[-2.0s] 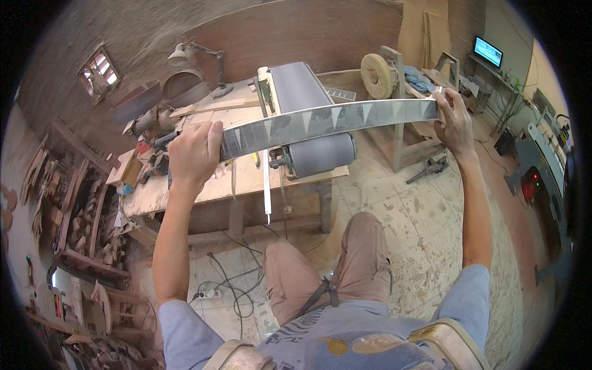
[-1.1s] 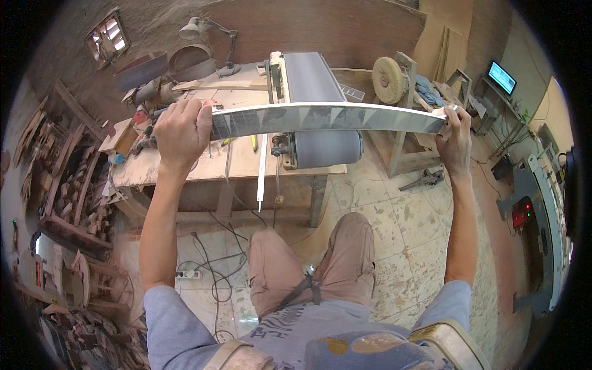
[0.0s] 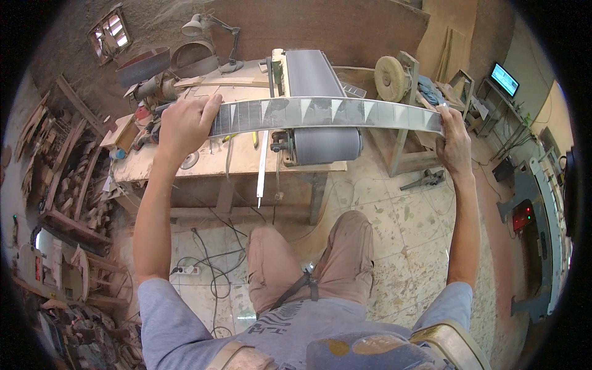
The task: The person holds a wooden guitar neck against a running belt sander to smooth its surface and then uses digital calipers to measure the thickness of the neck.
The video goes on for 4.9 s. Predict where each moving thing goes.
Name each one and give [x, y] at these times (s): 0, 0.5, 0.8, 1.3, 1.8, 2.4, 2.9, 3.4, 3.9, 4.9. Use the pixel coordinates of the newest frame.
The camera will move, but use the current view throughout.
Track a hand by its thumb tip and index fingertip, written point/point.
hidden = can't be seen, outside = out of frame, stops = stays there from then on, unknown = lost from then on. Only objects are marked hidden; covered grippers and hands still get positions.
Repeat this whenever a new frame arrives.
wooden guitar neck with inlaid fretboard: [327, 112] [355, 114] [356, 113] [358, 113] [374, 114] [378, 112] [342, 114] [340, 112] [322, 112] [310, 115]
left hand: [218, 98]/[208, 110] [243, 96]/[232, 100] [250, 109]/[233, 114] [249, 96]/[230, 105] [279, 107]/[264, 112] [281, 93]/[255, 100] [231, 116]/[233, 115] [219, 100]/[209, 106] [204, 108]/[197, 113] [188, 107]/[179, 113]
right hand: [445, 134]/[440, 106] [454, 132]/[460, 107] [461, 136]/[452, 110] [456, 129]/[464, 108] [469, 140]/[463, 113] [467, 130]/[473, 109] [450, 134]/[443, 110] [446, 125]/[451, 103] [435, 134]/[433, 107] [431, 130]/[435, 104]

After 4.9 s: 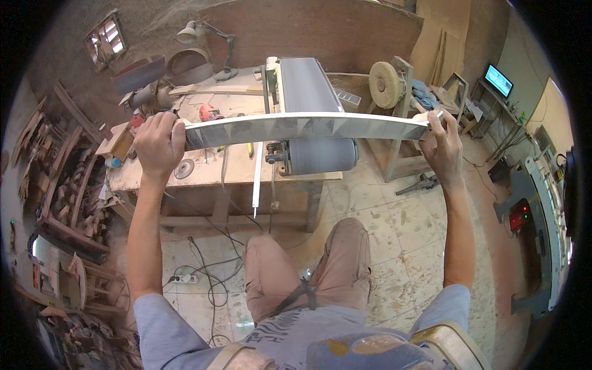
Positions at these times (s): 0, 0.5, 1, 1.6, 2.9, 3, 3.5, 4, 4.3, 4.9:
wooden guitar neck with inlaid fretboard: [305, 126] [292, 126] [292, 123] [277, 125] [260, 129] [259, 129] [255, 127] [252, 131] [252, 136] [252, 130]
left hand: [183, 119]/[174, 125] [187, 134]/[189, 128] [183, 120]/[178, 126] [164, 122]/[157, 134] [154, 129]/[148, 142] [154, 130]/[148, 144] [148, 127]/[145, 138] [148, 132]/[140, 146] [153, 135]/[143, 159] [147, 129]/[136, 148]
right hand: [426, 137]/[430, 111] [426, 153]/[414, 122] [421, 144]/[414, 110] [408, 139]/[403, 108] [393, 146]/[380, 112] [394, 146]/[379, 112] [387, 141]/[377, 107] [381, 151]/[369, 113] [392, 163]/[376, 127] [380, 149]/[370, 111]

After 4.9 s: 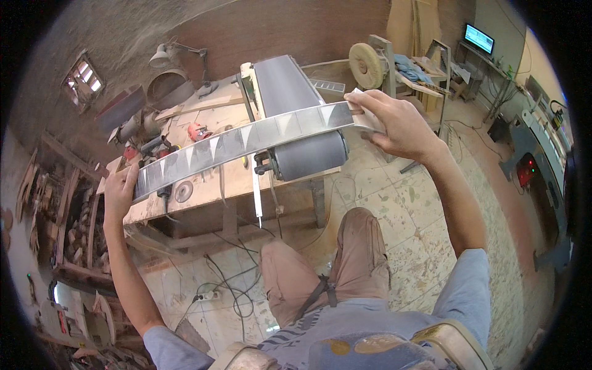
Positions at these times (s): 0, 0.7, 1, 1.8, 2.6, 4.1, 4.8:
wooden guitar neck with inlaid fretboard: [235, 144] [232, 145] [233, 145] [227, 146] [230, 143] [238, 146] [276, 128]
left hand: [135, 164]/[129, 184] [138, 167]/[134, 186] [136, 167]/[132, 183] [127, 168]/[124, 176] [140, 159]/[138, 175] [147, 162]/[141, 184] [176, 153]/[172, 160]
right hand: [370, 135]/[351, 98] [373, 133]/[354, 98] [369, 130]/[353, 97] [366, 119]/[352, 91] [378, 133]/[358, 96] [393, 144]/[366, 109] [418, 123]/[399, 95]

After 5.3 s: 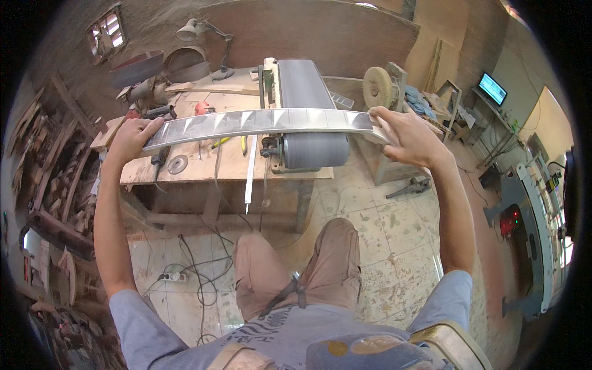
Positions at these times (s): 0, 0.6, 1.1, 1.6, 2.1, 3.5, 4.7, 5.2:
wooden guitar neck with inlaid fretboard: [253, 121] [253, 122] [267, 124] [259, 122] [324, 118] [363, 125] stops
left hand: [160, 122]/[155, 130] [153, 123]/[140, 123] [173, 119]/[160, 139] [155, 122]/[141, 122] [218, 110]/[203, 119] [269, 118]/[269, 119] [274, 110]/[246, 120] [270, 120]/[259, 121]
right hand: [392, 145]/[376, 115] [384, 130]/[381, 106] [409, 150]/[390, 117] [388, 134]/[384, 105] [430, 146]/[424, 117] [454, 142]/[443, 121] stops

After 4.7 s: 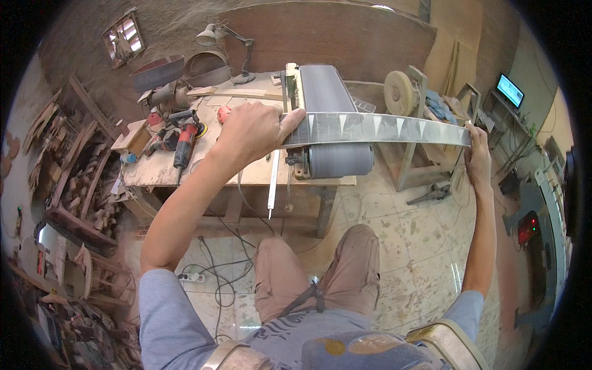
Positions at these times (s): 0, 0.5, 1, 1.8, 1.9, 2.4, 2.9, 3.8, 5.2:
wooden guitar neck with inlaid fretboard: [387, 128] [388, 131] [391, 131] [381, 128] [382, 130] [377, 129] [386, 130] [354, 128] [324, 130]
left hand: [298, 118]/[270, 127] [294, 127]/[283, 128] [294, 117]/[265, 120] [284, 118]/[256, 126] [281, 118]/[254, 120] [276, 124]/[256, 127] [286, 116]/[260, 119] [244, 119]/[226, 116] [221, 127]/[204, 143]
right hand: [472, 149]/[469, 123] [473, 150]/[467, 125] [473, 148]/[478, 126] [467, 147]/[467, 124] [468, 143]/[471, 122] [468, 150]/[464, 127] [474, 145]/[476, 123] [451, 143]/[458, 121] [442, 149]/[433, 121]

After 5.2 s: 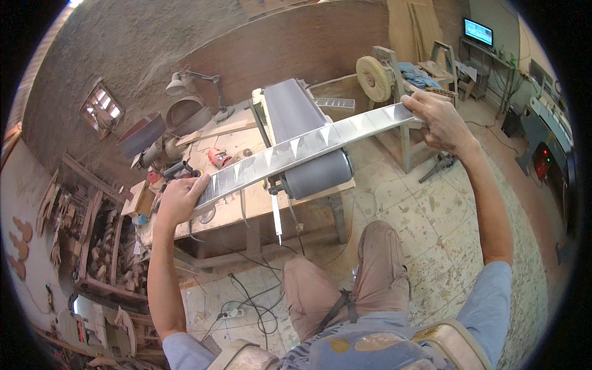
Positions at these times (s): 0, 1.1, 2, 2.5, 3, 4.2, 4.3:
wooden guitar neck with inlaid fretboard: [300, 149] [284, 160] [279, 157] [280, 156] [262, 160] [286, 133] [288, 133]
left hand: [206, 176]/[197, 193] [193, 186]/[186, 204] [186, 187]/[181, 202] [183, 187]/[172, 186] [170, 209]/[182, 236] [176, 177]/[193, 203] [178, 177]/[194, 202]
right hand: [426, 122]/[406, 98] [420, 135]/[396, 109] [411, 130]/[389, 110] [402, 119]/[394, 98] [422, 104]/[385, 92] [440, 96]/[426, 87] [441, 96]/[427, 88]

